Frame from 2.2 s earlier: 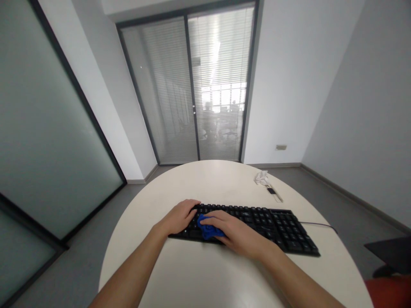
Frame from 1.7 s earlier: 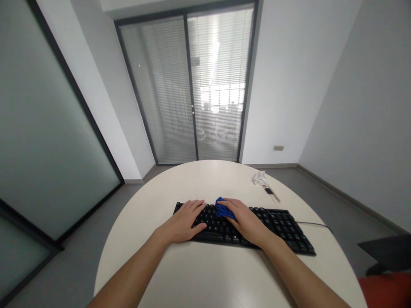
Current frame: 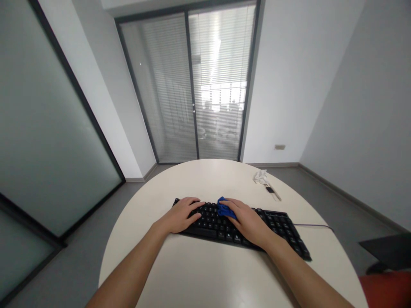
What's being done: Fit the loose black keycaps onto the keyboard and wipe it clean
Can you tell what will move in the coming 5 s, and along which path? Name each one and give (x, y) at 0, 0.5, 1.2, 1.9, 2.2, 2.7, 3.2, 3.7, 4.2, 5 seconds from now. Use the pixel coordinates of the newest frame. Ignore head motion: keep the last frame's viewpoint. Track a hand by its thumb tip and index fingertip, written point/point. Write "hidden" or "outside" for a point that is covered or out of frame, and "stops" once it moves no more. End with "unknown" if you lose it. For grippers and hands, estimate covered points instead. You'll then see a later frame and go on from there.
black keyboard: (232, 225) (233, 225) (232, 225) (227, 225) (225, 224) (224, 224) (218, 224) stops
blue cloth: (225, 209) (211, 227) (229, 206) (204, 241) (229, 206) (217, 227) (226, 207) (219, 220) (214, 239) (223, 228)
left hand: (201, 214)/(207, 204) (199, 213)/(206, 204) (199, 213)/(206, 204) (193, 211)/(201, 203) (190, 208)/(198, 202) (190, 208)/(197, 202) (182, 207)/(193, 201) (194, 214)/(199, 201) stops
right hand: (228, 215)/(219, 203) (216, 236)/(203, 224) (230, 212)/(224, 201) (212, 251)/(196, 242) (232, 214)/(221, 202) (221, 236)/(208, 226) (228, 214)/(219, 201) (220, 229)/(209, 218) (221, 245)/(204, 236) (228, 241)/(212, 232)

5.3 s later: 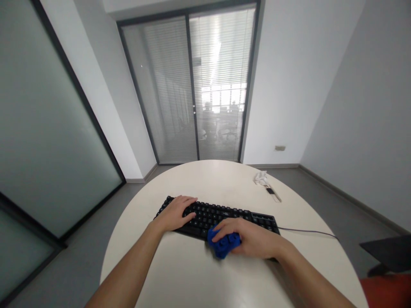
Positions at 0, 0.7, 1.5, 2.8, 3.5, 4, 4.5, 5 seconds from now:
black keyboard: (218, 225) (216, 225) (212, 225) (212, 228) (212, 228) (212, 229) (210, 225) (204, 219)
blue cloth: (223, 242) (202, 202) (227, 216) (222, 255) (204, 239) (236, 213) (229, 211) (218, 212)
left hand: (195, 214)/(199, 201) (187, 207)/(197, 200) (193, 208)/(197, 201) (194, 214)/(198, 202) (195, 214)/(198, 202) (194, 214)/(198, 202) (205, 243)/(211, 207) (202, 237)/(206, 202)
right hand: (226, 251)/(211, 240) (204, 208)/(196, 199) (232, 223)/(219, 211) (230, 263)/(212, 249) (204, 254)/(193, 239) (233, 220)/(226, 207) (228, 215)/(222, 205) (219, 220)/(209, 213)

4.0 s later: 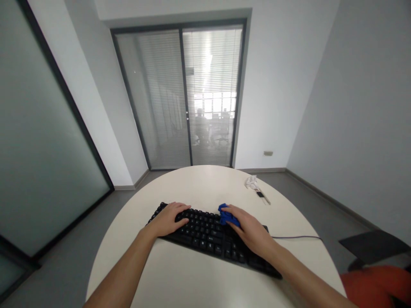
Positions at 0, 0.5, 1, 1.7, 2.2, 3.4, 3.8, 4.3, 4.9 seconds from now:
black keyboard: (205, 234) (203, 230) (198, 224) (195, 221) stops
blue cloth: (228, 216) (222, 215) (211, 216) (231, 213) (232, 222) (242, 215) (243, 231) (246, 213) (210, 205)
left hand: (188, 219)/(191, 208) (199, 248)/(204, 212) (196, 243)/(199, 206) (193, 239)/(196, 205) stops
right hand: (226, 223)/(219, 211) (221, 219)/(215, 209) (212, 225)/(203, 217) (230, 220)/(222, 209) (232, 230)/(223, 220) (244, 223)/(234, 210) (249, 242)/(234, 229) (246, 218)/(237, 205) (213, 211)/(204, 203)

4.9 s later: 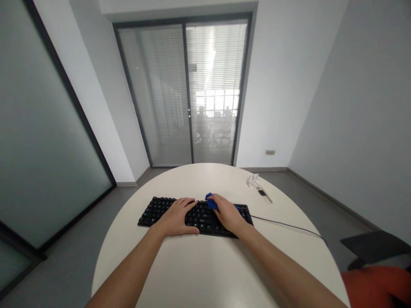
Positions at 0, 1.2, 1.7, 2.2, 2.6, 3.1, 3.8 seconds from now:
black keyboard: (199, 217) (197, 217) (197, 218) (205, 223) (219, 233) (222, 215) (233, 194)
blue cloth: (213, 203) (278, 198) (261, 173) (258, 178) (255, 182) stops
left hand: (198, 234)/(199, 202) (197, 234)/(199, 202) (197, 227)/(200, 203) (203, 231)/(208, 208) (216, 242)/(225, 218) (201, 208)/(200, 198) (202, 213)/(198, 200)
right hand: (215, 208)/(207, 200) (274, 197)/(270, 189) (259, 174)/(257, 167) unknown

